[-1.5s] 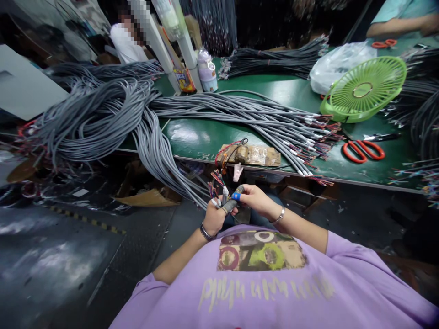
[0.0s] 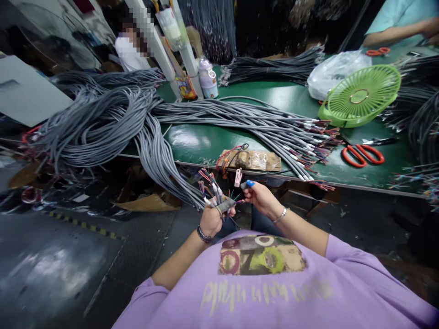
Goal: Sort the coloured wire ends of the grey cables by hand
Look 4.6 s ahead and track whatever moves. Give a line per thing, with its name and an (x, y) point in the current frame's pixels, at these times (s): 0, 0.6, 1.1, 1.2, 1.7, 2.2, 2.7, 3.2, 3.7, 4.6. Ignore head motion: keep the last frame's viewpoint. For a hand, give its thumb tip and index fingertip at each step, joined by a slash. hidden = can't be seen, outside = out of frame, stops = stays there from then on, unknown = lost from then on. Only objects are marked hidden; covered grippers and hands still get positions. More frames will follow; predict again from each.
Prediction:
left hand: (233, 200)/(231, 204) (238, 191)/(237, 196) (239, 192)/(237, 197) (238, 194)/(236, 198) (237, 193)/(236, 198) (239, 192)/(237, 197) (232, 195)/(232, 200) (236, 192)/(236, 198) (239, 201)/(239, 206) (245, 213)/(244, 217)
right hand: (246, 182)/(245, 188) (245, 168)/(237, 181) (245, 165)/(233, 176) (246, 166)/(234, 177) (243, 171)/(239, 181) (243, 165)/(236, 177) (241, 170)/(234, 177) (242, 168)/(235, 177) (237, 195)/(241, 195) (236, 207)/(240, 207)

